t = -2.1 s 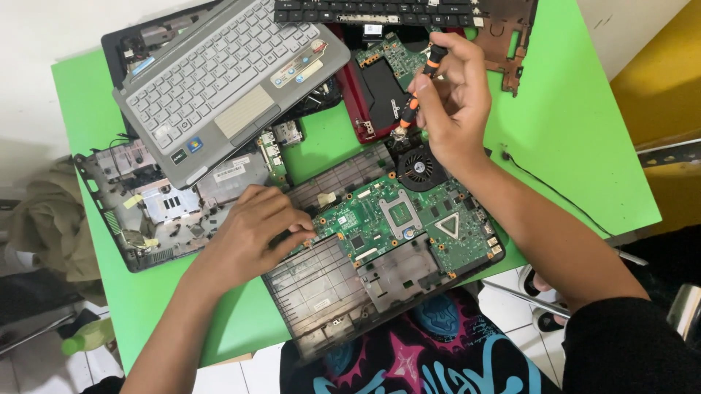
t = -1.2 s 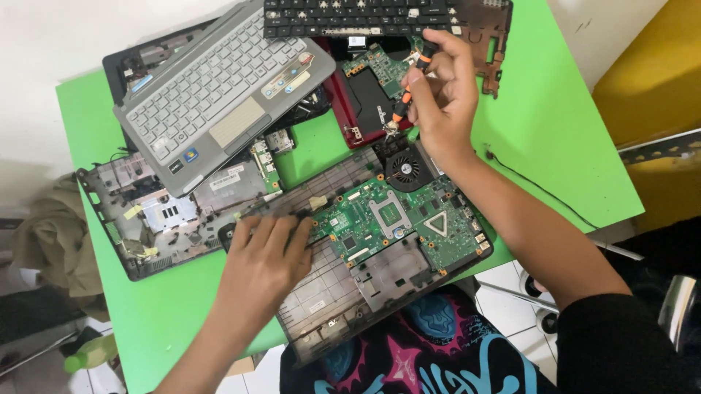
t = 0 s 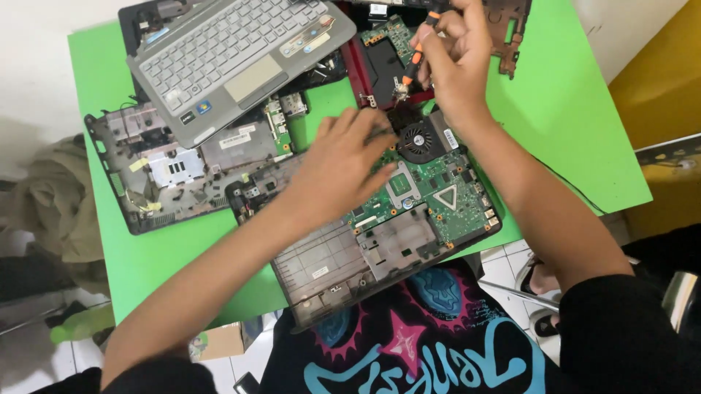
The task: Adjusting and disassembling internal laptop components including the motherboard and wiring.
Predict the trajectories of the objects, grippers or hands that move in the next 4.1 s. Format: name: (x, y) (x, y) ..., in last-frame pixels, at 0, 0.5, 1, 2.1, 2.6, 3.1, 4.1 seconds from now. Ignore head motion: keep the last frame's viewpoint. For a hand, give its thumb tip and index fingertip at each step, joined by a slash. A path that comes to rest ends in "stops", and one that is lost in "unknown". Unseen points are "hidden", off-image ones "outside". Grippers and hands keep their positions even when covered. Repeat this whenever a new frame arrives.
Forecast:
orange and black screwdriver: (417, 57) (410, 60) (409, 58) (393, 65) (430, 42) (435, 53) (434, 59)
left hand: (397, 171)/(394, 142) (418, 163)/(403, 127) (403, 157)/(410, 120) (423, 166)/(414, 126) (419, 166)/(407, 129) (412, 163)/(397, 126) (420, 234)/(408, 229)
right hand: (426, 27)/(437, 3) (414, 40)/(418, 8) (411, 36)/(414, 9) (387, 41)/(384, 25) (445, 9)/(442, 13) (455, 17)/(462, 2) (454, 27)/(443, 34)

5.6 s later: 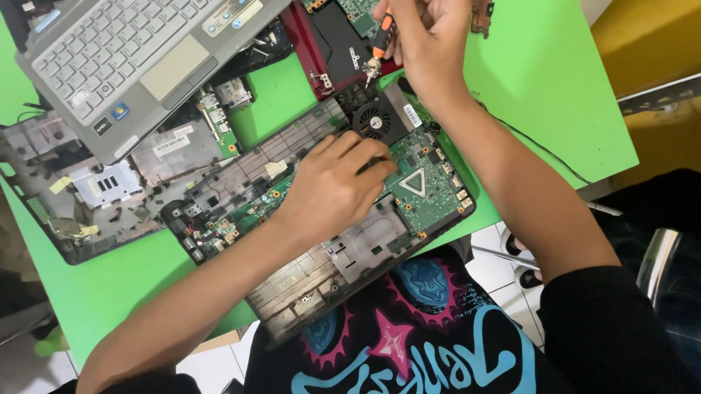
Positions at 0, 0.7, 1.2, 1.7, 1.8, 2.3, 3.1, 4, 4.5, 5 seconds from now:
orange and black screwdriver: (383, 35) (369, 40) (353, 64) (350, 69) (350, 68) (351, 70) (352, 70) (249, 209) (254, 201) (246, 202)
laptop base with green motherboard and fan: (331, 205) (307, 206) (305, 208) (303, 211) (304, 212) (304, 214) (310, 210) (292, 219) (302, 210) (297, 213)
left hand: (384, 170)/(390, 171) (198, 145)/(197, 138) (247, 240)/(233, 214) (230, 210)/(222, 196) (228, 206)/(224, 193) (218, 236)/(214, 223) (208, 241)/(205, 237) (154, 225)/(158, 230) (209, 241)/(206, 237) (195, 230)/(194, 236)
right hand: outside/(386, 12) outside (346, 38)/(346, 4) (344, 40)/(343, 8) (345, 41)/(345, 7) (345, 42)/(343, 9) (344, 45)/(336, 10) (260, 243)/(241, 227) (264, 230)/(242, 220) (259, 231)/(229, 221)

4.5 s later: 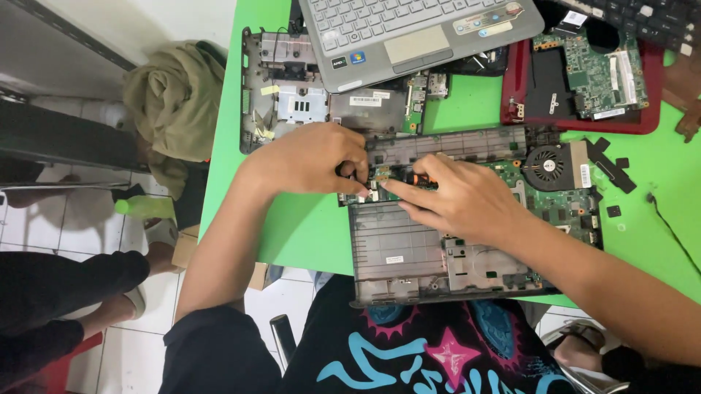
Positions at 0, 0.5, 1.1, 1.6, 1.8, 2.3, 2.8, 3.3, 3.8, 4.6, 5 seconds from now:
orange and black screwdriver: (412, 177) (410, 174) (411, 185) (412, 187) (414, 189) (412, 190) (410, 186) (405, 186) (408, 189) stops
left hand: (361, 190)/(357, 186) (362, 175)/(354, 180) (364, 190)/(360, 186) (362, 189)/(354, 185) (362, 187)/(353, 186) (362, 181)/(350, 183) (365, 186)/(360, 183) (364, 178)/(352, 186) (365, 179)/(354, 185) (367, 179)/(353, 184) (350, 176)/(348, 177)
right hand: (405, 204)/(392, 187) (404, 202)/(389, 182) (407, 199)/(395, 193) (409, 202)/(401, 199) (410, 205)/(405, 199) (409, 205)/(407, 201) (406, 201)/(389, 186) stops

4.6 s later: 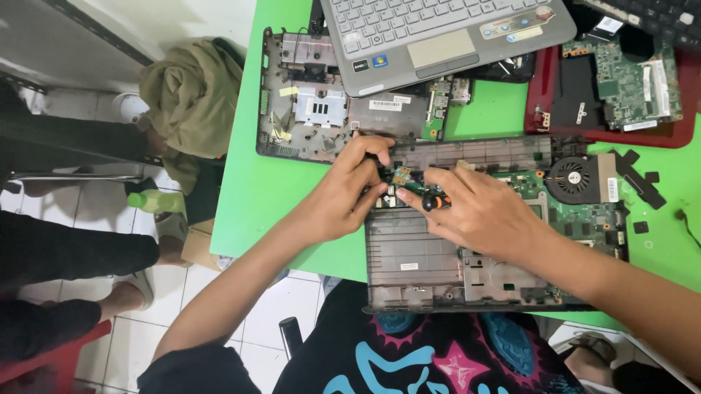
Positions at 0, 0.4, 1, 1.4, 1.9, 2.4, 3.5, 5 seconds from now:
orange and black screwdriver: (430, 199) (432, 195) (435, 193) (435, 191) (434, 183) (434, 191) (424, 185) (389, 166)
left hand: (388, 185)/(374, 190) (371, 182)/(369, 183) (357, 170)/(373, 166) (366, 205)/(363, 219) (434, 240)/(471, 237) (412, 139)/(409, 137) (390, 146)/(382, 140) (379, 142)/(382, 141)
right hand: (429, 209)/(409, 197) (429, 206)/(410, 195) (430, 206)/(409, 196) (421, 211)/(434, 211) (423, 210)/(434, 208) (425, 204)/(415, 198) (415, 195)/(429, 203) (395, 205)/(395, 181)

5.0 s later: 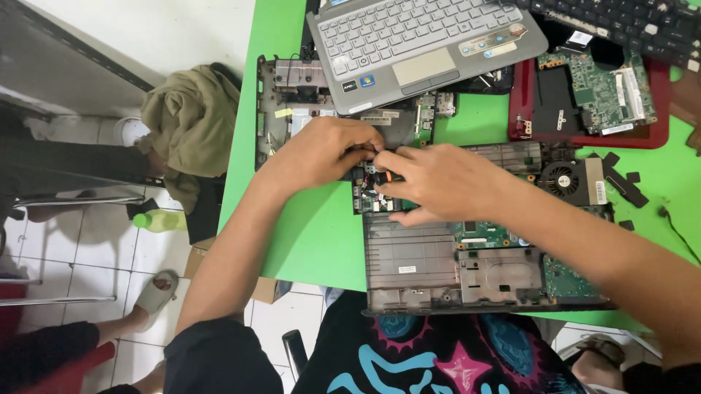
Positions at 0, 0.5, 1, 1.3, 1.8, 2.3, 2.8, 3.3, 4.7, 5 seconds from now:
orange and black screwdriver: (384, 177) (381, 163) (385, 165) (401, 167) (549, 152) (595, 125) (573, 126) (558, 118) (617, 133) (624, 131)
laptop base with green motherboard and fan: (478, 214) (479, 217) (484, 218) (485, 218) (492, 216) (484, 221) (479, 223) (480, 224) (496, 218) (497, 217)
left hand: (374, 155)/(377, 154) (369, 156)/(368, 157) (374, 158)/(374, 157) (380, 157)/(381, 156) (411, 167)/(414, 164) (449, 220)/(475, 178) (452, 226)/(490, 172) (457, 203)/(491, 177) (472, 205)/(491, 183) (523, 189)/(538, 156)
right hand: (392, 215)/(391, 191) (394, 217)/(390, 187) (404, 211)/(402, 191) (404, 218)/(401, 194) (518, 172)/(512, 167) (563, 143)/(557, 134) (550, 142)/(544, 140) (533, 141)/(547, 142) (568, 162)/(584, 162) (562, 194)/(585, 169)

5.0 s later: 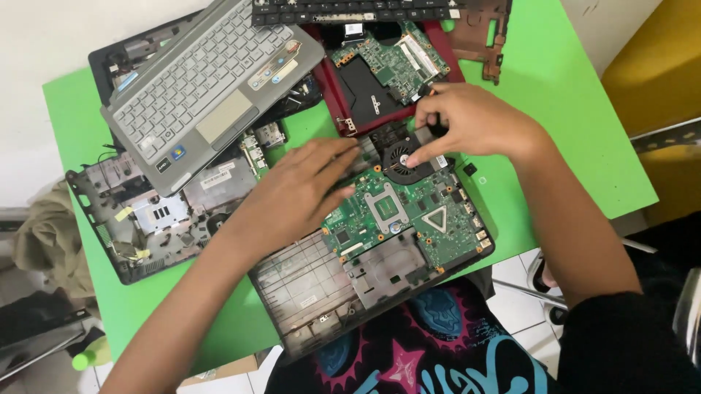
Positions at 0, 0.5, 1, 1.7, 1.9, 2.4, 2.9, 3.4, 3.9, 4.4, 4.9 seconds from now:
orange and black screwdriver: (430, 93) (428, 94) (425, 95) (434, 92) (441, 93) (474, 136) (470, 139) (471, 139) (451, 204) (426, 103) (435, 114)
laptop base with green motherboard and fan: (348, 227) (349, 227) (351, 229) (349, 236) (350, 230) (352, 231) (348, 230) (348, 233) (347, 237) (342, 235) (330, 241)
left hand: (355, 193)/(358, 154) (361, 183)/(361, 160) (374, 212)/(362, 157) (362, 230)/(339, 181) (306, 248)/(296, 199) (306, 242)/(299, 209) (301, 242)/(293, 210) (299, 247)/(290, 212) (305, 254)/(277, 234) (302, 193)/(300, 170) (298, 174)/(300, 183)
right hand: (411, 169)/(424, 136) (412, 166)/(422, 137) (408, 167)/(418, 143) (413, 145)/(414, 136) (425, 143)/(412, 127) (458, 183)/(446, 159) (453, 180)/(445, 171) (453, 182)/(444, 160) (426, 224)/(432, 205) (432, 137)/(432, 125) (460, 121)/(451, 112)

